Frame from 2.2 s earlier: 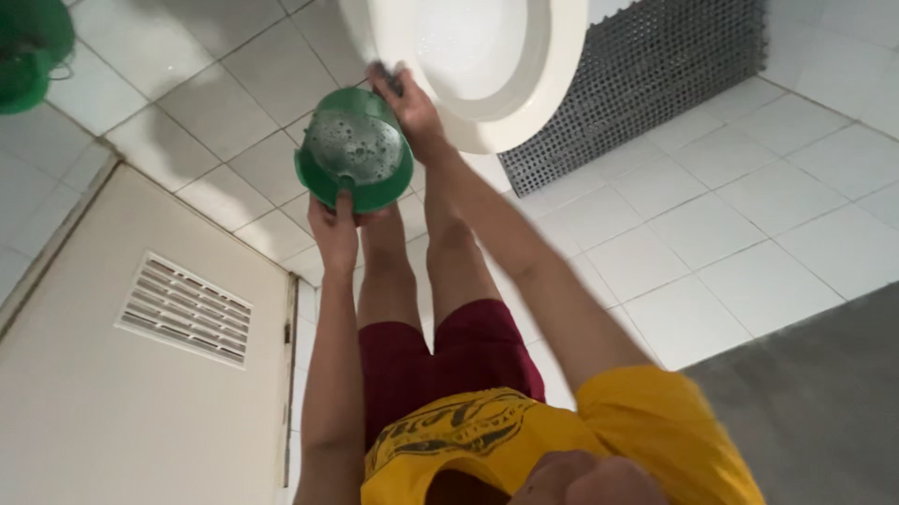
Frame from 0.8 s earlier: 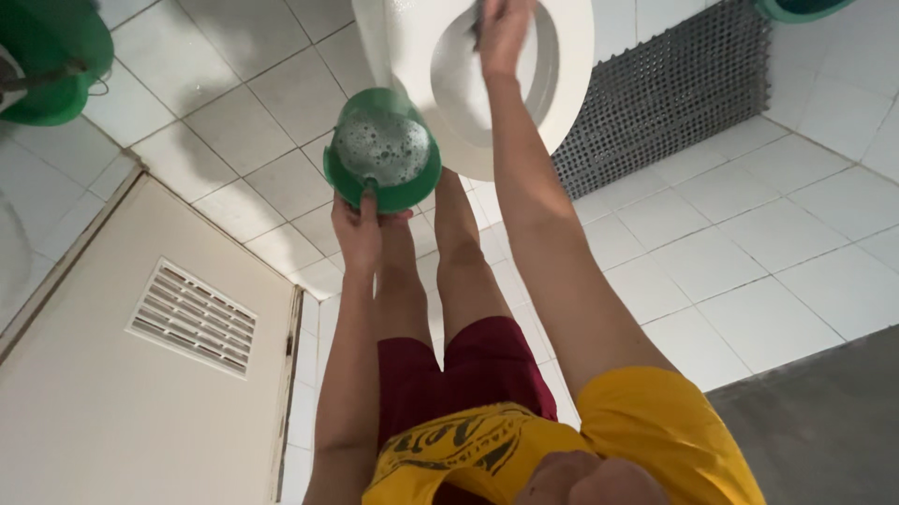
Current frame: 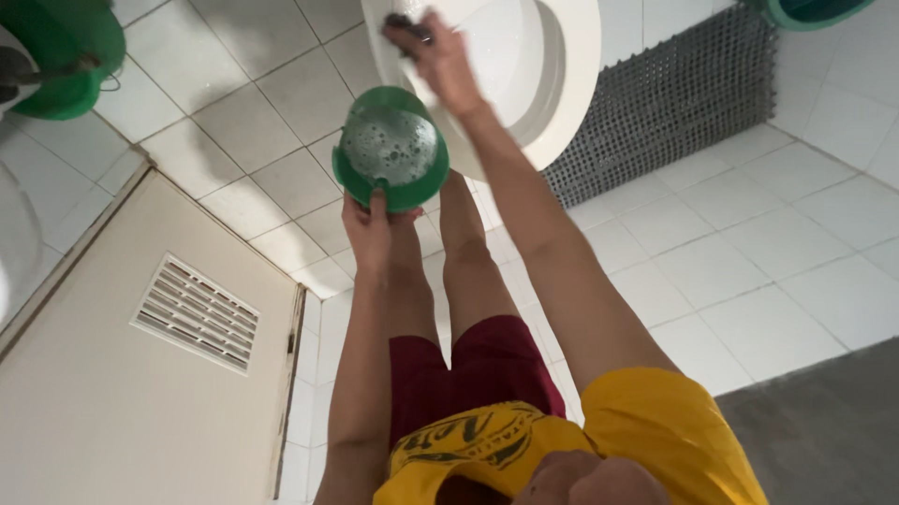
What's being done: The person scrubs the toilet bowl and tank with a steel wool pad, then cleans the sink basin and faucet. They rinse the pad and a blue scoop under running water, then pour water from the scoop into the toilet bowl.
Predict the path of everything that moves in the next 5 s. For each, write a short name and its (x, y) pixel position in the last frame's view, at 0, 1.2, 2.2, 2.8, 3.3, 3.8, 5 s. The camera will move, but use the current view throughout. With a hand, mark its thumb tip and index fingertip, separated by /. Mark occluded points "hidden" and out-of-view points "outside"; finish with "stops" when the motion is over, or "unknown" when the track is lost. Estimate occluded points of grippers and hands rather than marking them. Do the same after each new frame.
green plastic scoop: (389, 150) (403, 155) (402, 161) (364, 167) (377, 166) (380, 164) (384, 126)
steel wool pad: (409, 31) hidden hidden (415, 85) (433, 80) hidden outside
left hand: (377, 190)/(369, 175) (385, 190)/(381, 176) (388, 204)/(380, 189) (357, 209)/(349, 197) (368, 205)/(358, 189) (372, 204)/(365, 188) (375, 161)/(364, 130)
right hand: (429, 37)/(422, 23) (516, 47)/(514, 59) (453, 130)/(464, 138) (409, 115)/(412, 91) (436, 52)/(423, 61) unknown

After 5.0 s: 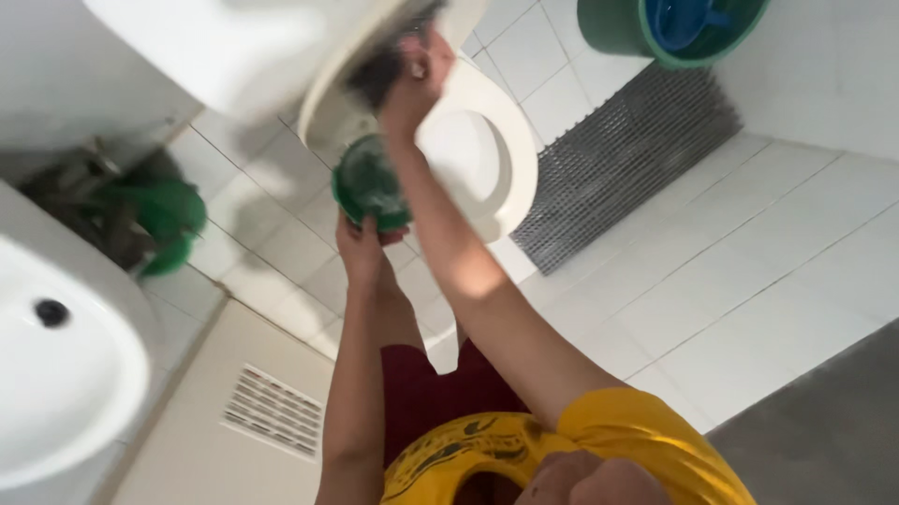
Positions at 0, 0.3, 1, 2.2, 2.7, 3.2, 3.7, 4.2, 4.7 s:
green plastic scoop: (369, 184) (326, 197) (320, 205) (305, 218) (316, 229) (313, 233) (314, 225) (318, 217) (319, 227)
steel wool pad: (382, 70) (356, 60) (232, 128) hidden (260, 191) (277, 183) (323, 68) (342, 87) (382, 101)
left hand: (366, 210)/(355, 191) (317, 227)/(314, 205) (295, 238)/(286, 223) (279, 240)/(267, 214) (277, 248)/(265, 219) (289, 253)/(279, 223) (292, 251)/(282, 223) (294, 245)/(287, 222) (294, 244)/(286, 221)
right hand: (414, 42)/(432, 23) (394, 28)/(422, 8) (275, 110)/(287, 79) (359, 85)/(362, 76) (303, 133)/(321, 116) (286, 153)/(288, 148) (346, 36)/(345, 44) (366, 52)/(372, 49) (383, 58)/(385, 54)

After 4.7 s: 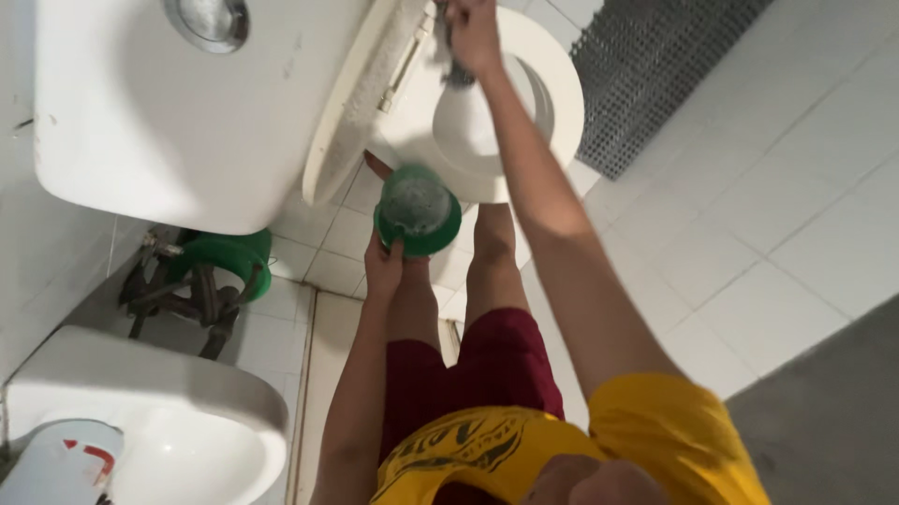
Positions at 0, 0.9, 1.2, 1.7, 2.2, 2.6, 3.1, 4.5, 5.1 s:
green plastic scoop: (417, 210) (414, 208) (414, 209) (408, 210) (390, 239) (390, 235) (454, 178) (374, 219) (357, 217)
steel wool pad: (455, 56) (451, 58) (425, 95) (414, 14) (472, 160) (590, 225) (495, 177) (412, 75) (420, 89)
cream toilet lid: (355, 93) (355, 93) (355, 93) (370, 83) (441, 100) (500, 118) stops
left hand: (398, 232)/(384, 210) (395, 235)/(379, 209) (395, 233)/(378, 208) (392, 233)/(377, 210) (376, 257)/(365, 235) (375, 258)/(361, 238) (432, 208)/(416, 180) (368, 249)/(354, 233) (354, 245)/(338, 230)
right hand: (452, 5)/outside (444, 27)/(460, 6) (430, 51)/(436, 35) outside (431, 155)/(503, 95) (586, 192)/(597, 174) (487, 190)/(492, 167) (421, 82)/(422, 53) unknown

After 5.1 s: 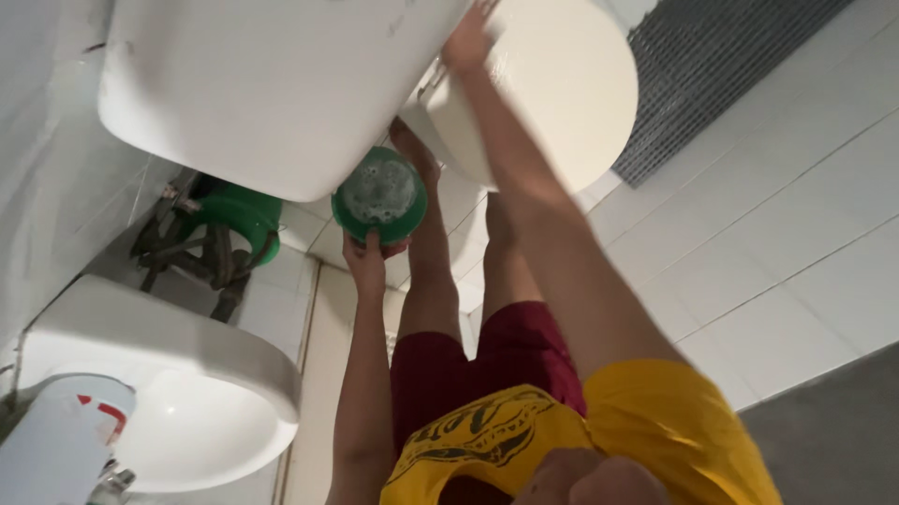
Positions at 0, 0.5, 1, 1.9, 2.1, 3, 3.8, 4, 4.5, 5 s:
green plastic scoop: (379, 196) (376, 188) (370, 195) (394, 193) (395, 192) (494, 142) (485, 114) stops
steel wool pad: (453, 57) (458, 69) (444, 92) (418, 60) (569, 29) (510, 164) outside (242, 21) hidden hidden
left hand: (374, 227)/(357, 208) (375, 225)/(362, 208) (369, 235)/(353, 216) (388, 229)/(374, 210) (388, 229)/(372, 210) (474, 169)/(461, 138) (235, 63)/outside (238, 51)/outside (279, 46)/outside outside

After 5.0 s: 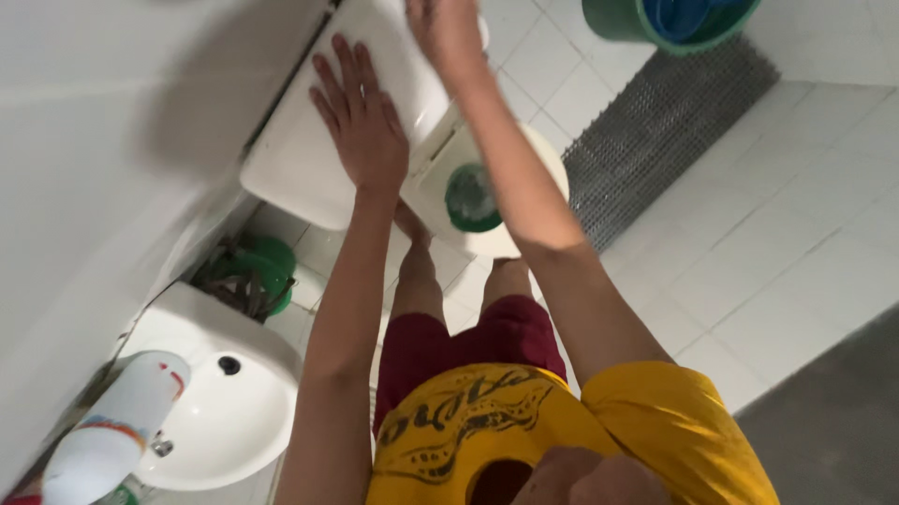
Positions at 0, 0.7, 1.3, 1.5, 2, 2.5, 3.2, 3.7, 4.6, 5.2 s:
steel wool pad: hidden outside outside (464, 18) (457, 101) (390, 109) (275, 124) (345, 158) (354, 111) (380, 128)
left hand: (381, 95)/(360, 48) (408, 54)/outside (416, 45)/outside (414, 45)/outside (405, 40)/outside (366, 85)/(331, 54) (334, 121)/(291, 106) (320, 142)/(299, 130) (351, 117)/(330, 104) (376, 132)/(358, 126)

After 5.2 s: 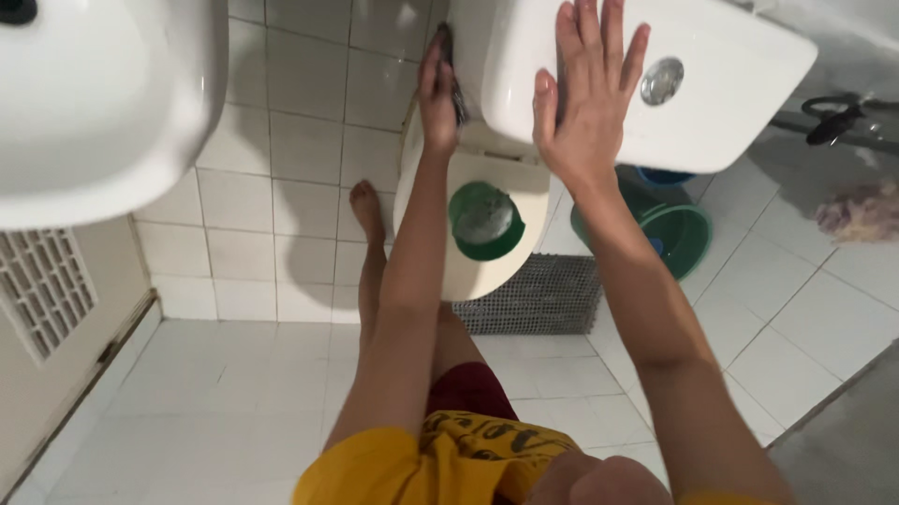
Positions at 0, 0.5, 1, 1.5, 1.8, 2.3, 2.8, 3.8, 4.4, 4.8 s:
steel wool pad: (452, 73) (500, 227) (597, 182) (574, 184) (605, 185) hidden hidden (663, 109) hidden hidden
left hand: (448, 70)/(439, 42) (504, 227)/(505, 201) (617, 151)/(637, 122) (618, 161)/(660, 134) (622, 167)/(661, 137) (634, 167)/(673, 137) (623, 166)/(663, 136) (629, 156)/(659, 97) (623, 157)/(666, 113) (612, 158)/(654, 115)
right hand: (550, 79)/(569, 23) (487, 215)/(504, 202) (601, 179)/(591, 157) (606, 207)/(592, 176) (627, 186)/(616, 176) (603, 131)/(591, 115) (632, 145)/(627, 122) (658, 123)/(684, 90) (616, 130)/(607, 108) (593, 123)/(580, 101)

